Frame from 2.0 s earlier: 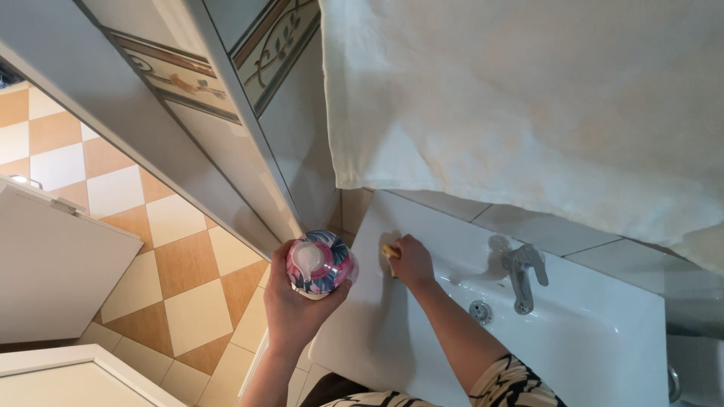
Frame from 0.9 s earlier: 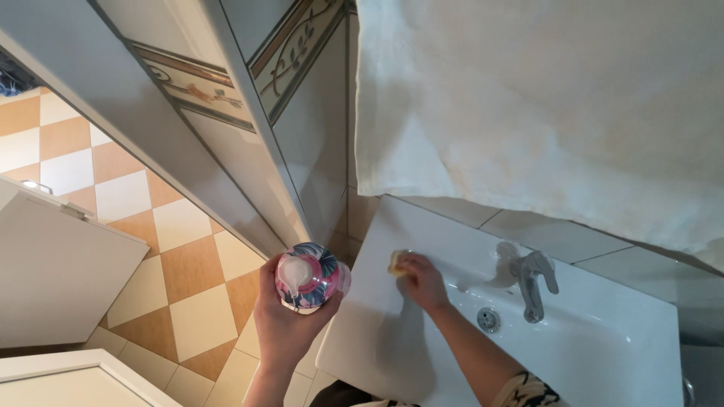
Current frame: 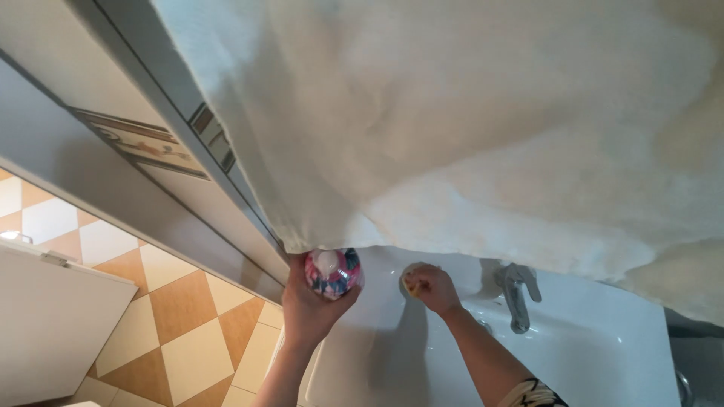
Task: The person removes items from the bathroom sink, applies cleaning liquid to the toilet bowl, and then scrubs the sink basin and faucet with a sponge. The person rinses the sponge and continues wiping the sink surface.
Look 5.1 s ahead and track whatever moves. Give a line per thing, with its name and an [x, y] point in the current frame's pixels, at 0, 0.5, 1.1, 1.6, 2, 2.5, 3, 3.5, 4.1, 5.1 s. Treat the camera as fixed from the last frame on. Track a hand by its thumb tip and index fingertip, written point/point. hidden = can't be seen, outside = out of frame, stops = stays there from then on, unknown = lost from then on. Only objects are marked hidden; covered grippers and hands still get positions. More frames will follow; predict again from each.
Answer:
pink floral soap pump bottle: [333, 271] [383, 264] [429, 258] [438, 246] stops
yellow sponge: [411, 283] [470, 338] [420, 350] [421, 307] [445, 336] [400, 303] [394, 397] [479, 372] outside [463, 383]
left hand: [359, 287]/[314, 249] [435, 258]/[418, 257] [446, 260]/[427, 258] [370, 315]/[363, 293] [369, 348]/[366, 322] [360, 368]/[351, 337] [340, 399]/[332, 367] outside/[384, 382] [460, 399]/[451, 368] [451, 395]/[440, 363]
right hand: [419, 285]/[408, 279] [477, 349]/[469, 333] [414, 383]/[417, 346] [398, 326]/[421, 303] [424, 359]/[446, 330] [381, 332]/[403, 298] outside/[389, 401] [453, 393]/[474, 365] outside [468, 398]/[456, 379]

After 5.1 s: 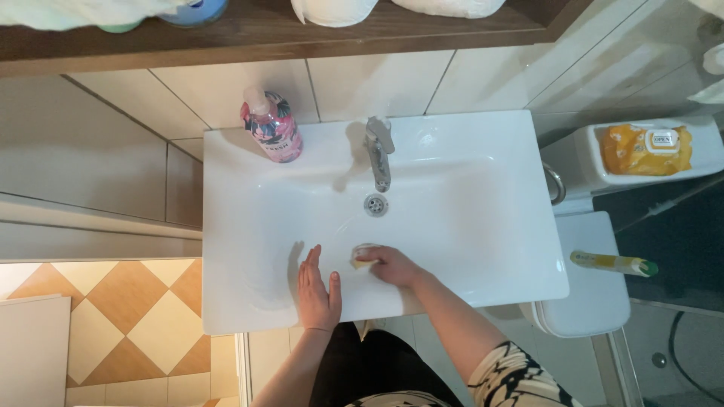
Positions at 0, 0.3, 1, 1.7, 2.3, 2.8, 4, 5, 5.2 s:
yellow sponge: [363, 257] [414, 205] [340, 230] [441, 213] [370, 286] [490, 262] hidden hidden hidden
left hand: [334, 273]/[319, 249] [333, 275]/[318, 250] [329, 274]/[312, 250] [333, 272]/[317, 251] [336, 271]/[320, 252] [339, 271]/[321, 252] [256, 218]/[267, 199] [241, 257]/[256, 237] [237, 270]/[250, 250]
right hand: [371, 268]/[355, 256] [409, 225]/[415, 198] [343, 249]/[333, 228] [425, 238]/[442, 209] [373, 299]/[367, 282] [481, 275]/[485, 252] [367, 128]/[357, 129] [387, 154]/[380, 154] [375, 145]/[368, 150]

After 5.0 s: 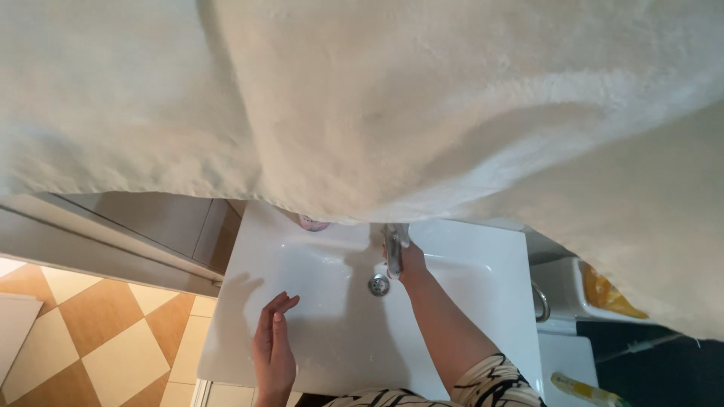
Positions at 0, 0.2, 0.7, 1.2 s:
yellow sponge: hidden hidden [389, 278] [417, 245]
right hand: [400, 243]/[394, 241] [393, 235]/[386, 237] [389, 251]/[388, 262] [405, 245]/[404, 253]

